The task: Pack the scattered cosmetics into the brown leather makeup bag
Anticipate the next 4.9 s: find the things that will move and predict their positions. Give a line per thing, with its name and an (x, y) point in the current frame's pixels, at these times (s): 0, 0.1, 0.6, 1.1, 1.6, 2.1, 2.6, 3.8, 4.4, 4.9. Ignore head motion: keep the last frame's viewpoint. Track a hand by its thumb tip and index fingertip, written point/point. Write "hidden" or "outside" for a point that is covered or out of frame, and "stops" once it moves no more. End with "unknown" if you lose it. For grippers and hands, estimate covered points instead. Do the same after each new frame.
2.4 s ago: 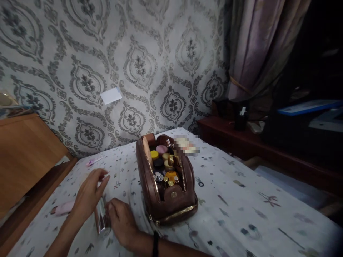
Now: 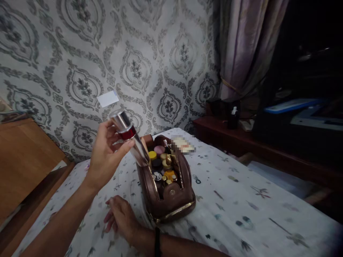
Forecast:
silver bottle with red band: (132, 138) (140, 140) (164, 152) (167, 167) (162, 166) (167, 167) (164, 164) stops
left hand: (134, 140)/(121, 123) (142, 133)/(130, 119) (158, 152)/(169, 147) (154, 157)/(168, 163) (158, 163)/(156, 163) (167, 171)/(159, 173) (153, 160)/(155, 149) (156, 157)/(160, 144) (155, 152)/(161, 144) (151, 141)/(150, 143)
right hand: (110, 194)/(105, 207) (108, 194)/(106, 207) (107, 197)/(105, 209) (107, 196)/(104, 209) (106, 196)/(103, 210) (106, 197)/(102, 212) (104, 197)/(102, 213) (103, 200)/(100, 217) stops

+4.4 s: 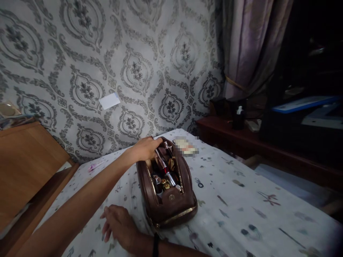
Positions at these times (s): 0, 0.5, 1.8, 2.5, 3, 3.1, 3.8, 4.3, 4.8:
cream tube with white cap: hidden hidden hidden hidden (84, 191) (84, 191) (84, 191) (84, 187) (99, 185)
left hand: (156, 154)/(162, 146) (151, 144)/(150, 145) (158, 158)/(162, 142) (153, 152)/(157, 139) (115, 173)/(110, 184) (105, 179)/(103, 188) (67, 204)/(71, 201) (85, 200)/(89, 193) (94, 199)/(98, 194)

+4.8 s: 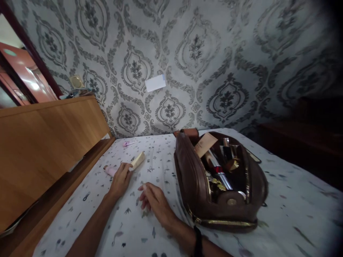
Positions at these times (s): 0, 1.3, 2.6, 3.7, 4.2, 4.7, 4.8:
cream tube with white cap: (137, 161) (151, 180) (151, 177) (175, 148) (150, 162) (150, 166) (148, 165)
left hand: (132, 171)/(134, 168) (144, 175)/(144, 179) (143, 183)/(137, 172) (168, 137)/(156, 144) unknown
right hand: (143, 183)/(138, 192) (145, 179)/(143, 181) (149, 171)/(142, 184) (144, 179)/(141, 188) (144, 180)/(147, 175) (151, 175)/(147, 177) (152, 174)/(147, 179)

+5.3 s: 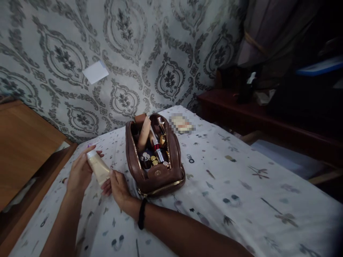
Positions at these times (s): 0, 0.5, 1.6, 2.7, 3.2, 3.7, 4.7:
cream tube with white cap: (99, 168) (101, 170) (102, 169) (99, 167) (101, 164) (103, 166) (101, 147)
left hand: (88, 151)/(94, 147) (90, 155)/(95, 154) (89, 158)/(95, 154) (88, 160)/(93, 159) (91, 153)/(93, 154) (89, 152)/(96, 149) (85, 128)/(91, 130)
right hand: (110, 168)/(104, 177) (100, 182)/(108, 169) (104, 186)/(110, 165) (104, 173)/(104, 174) (106, 168)/(106, 175) (112, 164)/(105, 175) (115, 164)/(106, 176)

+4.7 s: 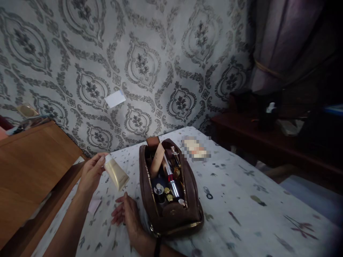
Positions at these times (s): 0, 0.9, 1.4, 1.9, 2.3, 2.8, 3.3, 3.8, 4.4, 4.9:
cream tube with white cap: (116, 173) (134, 148) (150, 156) (152, 163) (156, 165) (159, 167) (162, 173) stops
left hand: (105, 156)/(108, 156) (124, 129)/(125, 131) (157, 145)/(153, 143) (161, 159)/(156, 158) (165, 167)/(159, 162) (164, 170)/(160, 166) (163, 171)/(160, 170) (153, 156)/(167, 147) (150, 149)/(150, 150) (150, 157)/(150, 151)
right hand: (127, 190)/(116, 202) (124, 189)/(116, 201) (122, 188)/(116, 202) (122, 190)/(115, 203) (118, 197)/(117, 207) (119, 192)/(115, 205) (120, 191)/(114, 205) (121, 192)/(116, 205) stops

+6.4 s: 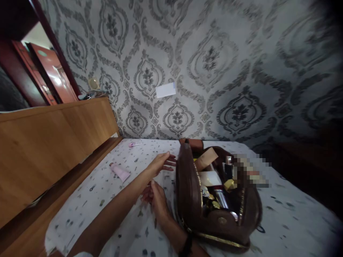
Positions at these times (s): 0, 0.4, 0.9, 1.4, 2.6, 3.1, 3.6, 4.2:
pink tube: (120, 171) (120, 171) (121, 173) (122, 172) (133, 182) (134, 179) (134, 183) (136, 181)
left hand: (172, 151)/(176, 159) (144, 161)/(145, 162) (114, 166)/(115, 164) (115, 164)/(115, 163) (121, 169)/(123, 166) (123, 168)/(125, 164) (122, 168)/(126, 162) (131, 179)/(135, 169)
right hand: (153, 178)/(145, 186) (146, 183)/(142, 188) (140, 204)/(135, 204) (140, 188)/(141, 189) (140, 186)/(142, 192) (142, 186)/(144, 184) (139, 191)/(145, 184) (146, 188)/(147, 184)

